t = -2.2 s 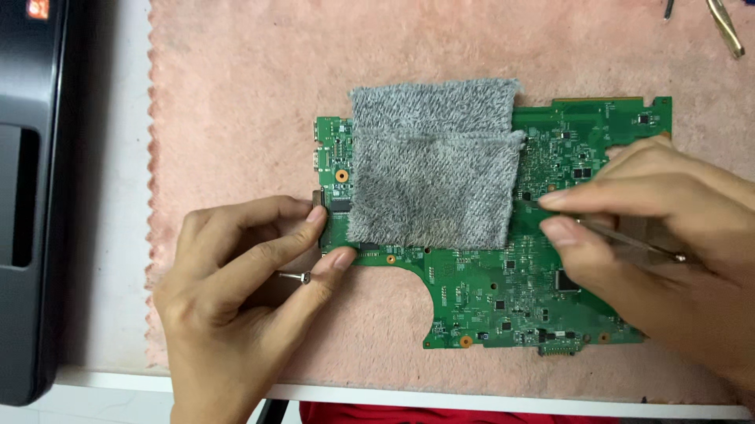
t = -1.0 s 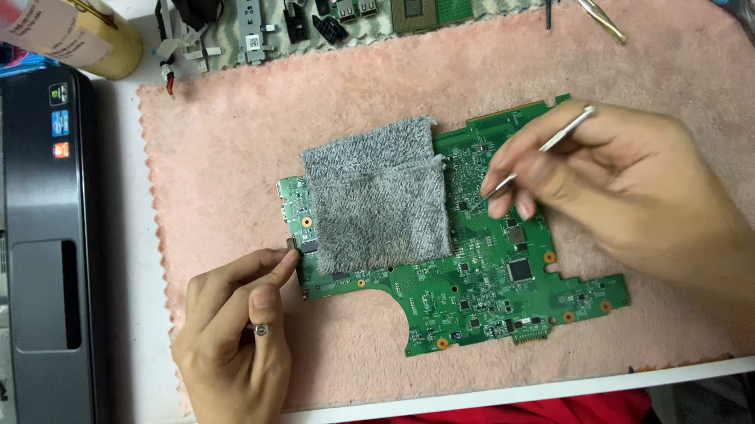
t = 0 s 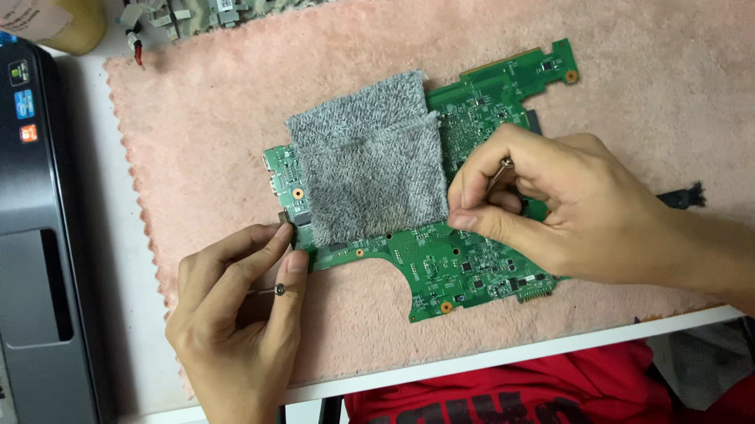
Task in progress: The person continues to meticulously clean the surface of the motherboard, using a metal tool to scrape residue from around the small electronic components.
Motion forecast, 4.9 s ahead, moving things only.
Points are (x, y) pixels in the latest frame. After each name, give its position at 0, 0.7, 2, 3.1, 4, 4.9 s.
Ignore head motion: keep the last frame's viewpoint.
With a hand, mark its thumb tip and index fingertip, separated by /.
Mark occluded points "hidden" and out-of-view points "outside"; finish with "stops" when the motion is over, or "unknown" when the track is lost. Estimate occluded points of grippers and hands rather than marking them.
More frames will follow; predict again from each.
silver flat-tip precision screwdriver: (493, 179) (491, 181) (493, 178) (496, 178) (507, 172) (507, 168)
right hand: (458, 225)/(474, 207) (454, 219)/(470, 209) (452, 217)/(471, 207) (453, 216)/(475, 209) (469, 214)/(490, 206) (458, 208)/(483, 204)

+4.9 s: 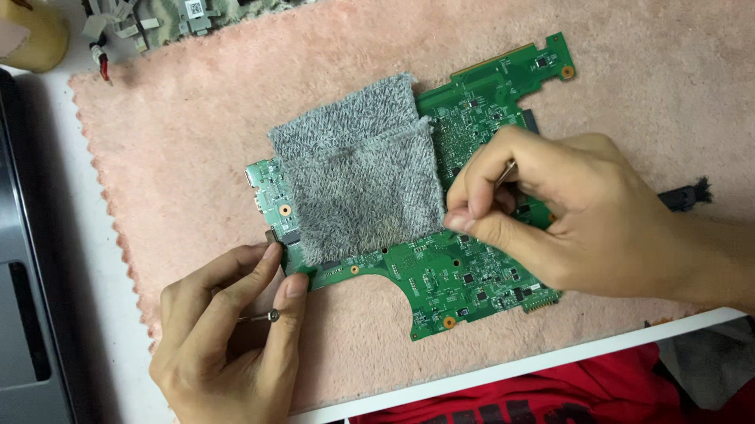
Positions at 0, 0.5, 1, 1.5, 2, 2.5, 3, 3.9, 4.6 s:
silver flat-tip precision screwdriver: (503, 177) (501, 185) (499, 187) (498, 189) (498, 191) (500, 183) (512, 164) (485, 181) (489, 178)
silver precision screwdriver with dark tip: (257, 318) (257, 317) (258, 316) (259, 314) (262, 312) (238, 327) (214, 267) (306, 222) (309, 220)
left hand: (295, 275)/(273, 252) (297, 272)/(274, 250) (296, 273)/(276, 254) (297, 270)/(274, 250) (298, 267)/(275, 252) (258, 277)/(248, 237) (267, 229)/(256, 209) (375, 252)/(359, 190) (372, 249)/(360, 183)
right hand: (453, 220)/(479, 215) (456, 226)/(477, 221) (456, 224)/(477, 223) (454, 227)/(478, 226) (451, 230)/(475, 229) (450, 225)/(473, 218) (463, 212)/(491, 203) (445, 222)/(469, 218) (444, 221)/(471, 214)

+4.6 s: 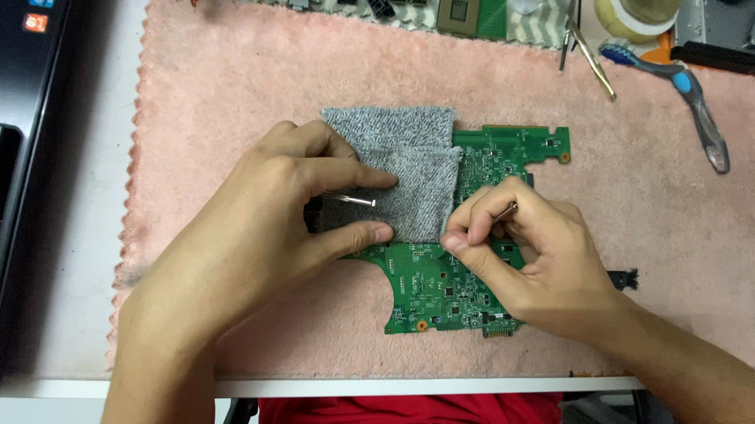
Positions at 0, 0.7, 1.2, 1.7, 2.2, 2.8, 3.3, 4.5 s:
silver flat-tip precision screwdriver: (501, 216) (503, 214) (505, 215) (508, 218) (510, 267) (484, 285) (456, 271) (448, 263)
right hand: (451, 240)/(478, 240) (452, 242)/(477, 240) (452, 241)/(481, 241) (454, 241)/(481, 243) (473, 254)/(488, 248) (465, 267)/(457, 265) (469, 270)/(456, 272) (467, 268)/(454, 264)

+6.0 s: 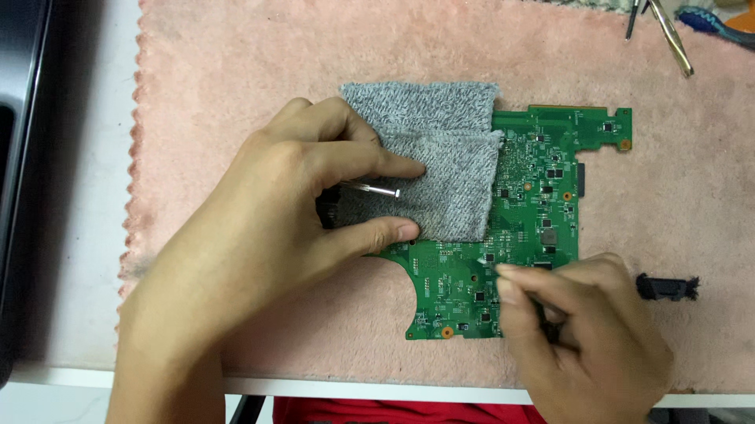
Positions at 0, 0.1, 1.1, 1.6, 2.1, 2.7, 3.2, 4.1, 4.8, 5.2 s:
silver flat-tip precision screwdriver: (501, 276) (518, 274) (605, 281) (575, 273) (563, 277) (568, 279) (570, 280) (515, 264) stops
silver precision screwdriver with dark tip: (367, 188) (363, 190) (211, 6) (213, 45) (208, 32) outside (330, 126) (390, 154) (384, 159) (381, 165)
left hand: (416, 235)/(426, 169) (414, 233)/(423, 172) (207, 5)/outside outside (191, 4)/outside (211, 23)/outside (398, 183)/(327, 162) (446, 222)/(419, 156) (448, 222)/(415, 155) (444, 221)/(412, 153)
right hand: (508, 271)/(505, 268) (519, 272)/(517, 262) (579, 274)/(576, 269) (556, 273)/(567, 260) (542, 277)/(560, 271) (540, 273)/(552, 268) (532, 272)/(548, 252) (489, 258)/(480, 256) (488, 250)/(485, 253) (486, 248)/(483, 251)

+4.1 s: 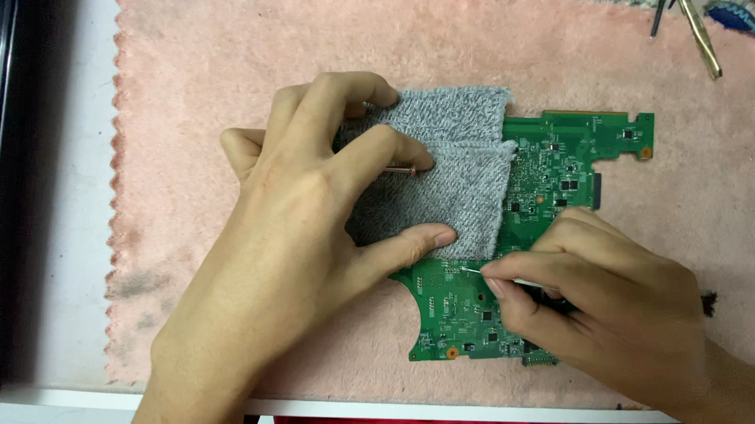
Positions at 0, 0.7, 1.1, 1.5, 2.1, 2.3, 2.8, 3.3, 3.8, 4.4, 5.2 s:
silver flat-tip precision screwdriver: (525, 283) (532, 285) (527, 282) (522, 278) (555, 270) (539, 264) (486, 265) stops
silver precision screwdriver with dark tip: (394, 170) (387, 174) (383, 181) (385, 181) (385, 178) (384, 176) (387, 172) (382, 176) (380, 187) (374, 188) (379, 183)
right hand: (497, 274)/(489, 273) (497, 268)/(493, 271) (494, 264)/(492, 269) (493, 274)/(490, 266) (520, 272)/(518, 258) (499, 260)/(500, 261) (484, 257)/(529, 281) (490, 251)/(535, 288) (486, 252)/(530, 288) (486, 255)/(531, 292) (483, 255)/(544, 287)

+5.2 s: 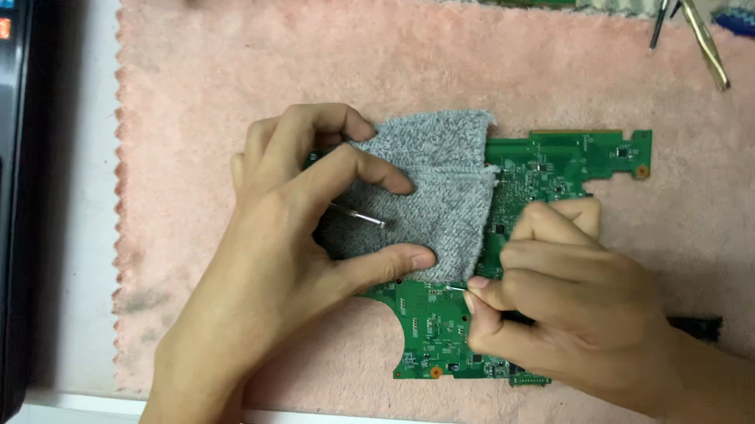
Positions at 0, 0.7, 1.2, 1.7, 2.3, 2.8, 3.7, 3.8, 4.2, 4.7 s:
silver flat-tip precision screwdriver: (462, 290) (462, 289) (462, 287) (461, 290) (532, 303) (668, 246) (593, 289) (583, 310) (569, 269) (557, 293)
silver precision screwdriver with dark tip: (356, 214) (357, 212) (360, 211) (359, 215) (357, 223) (348, 208) (379, 318) (376, 317) (365, 308) (369, 311)
left hand: (431, 261)/(405, 193) (438, 260)/(407, 192) (439, 259)/(409, 192) (437, 261)/(410, 190) (432, 268)/(405, 196) (423, 256)/(397, 201) (451, 328)/(467, 271) (450, 317)/(464, 265) (438, 265)/(434, 252) (432, 251)/(415, 256)
right hand: (466, 281)/(523, 316) (464, 273)/(517, 316) (469, 272)/(519, 318) (465, 279)/(518, 318) (480, 292)/(502, 296) (588, 209)/(612, 200) (539, 307)/(531, 278) (539, 327)/(515, 290) (530, 282)/(533, 270) (510, 284)/(537, 290)

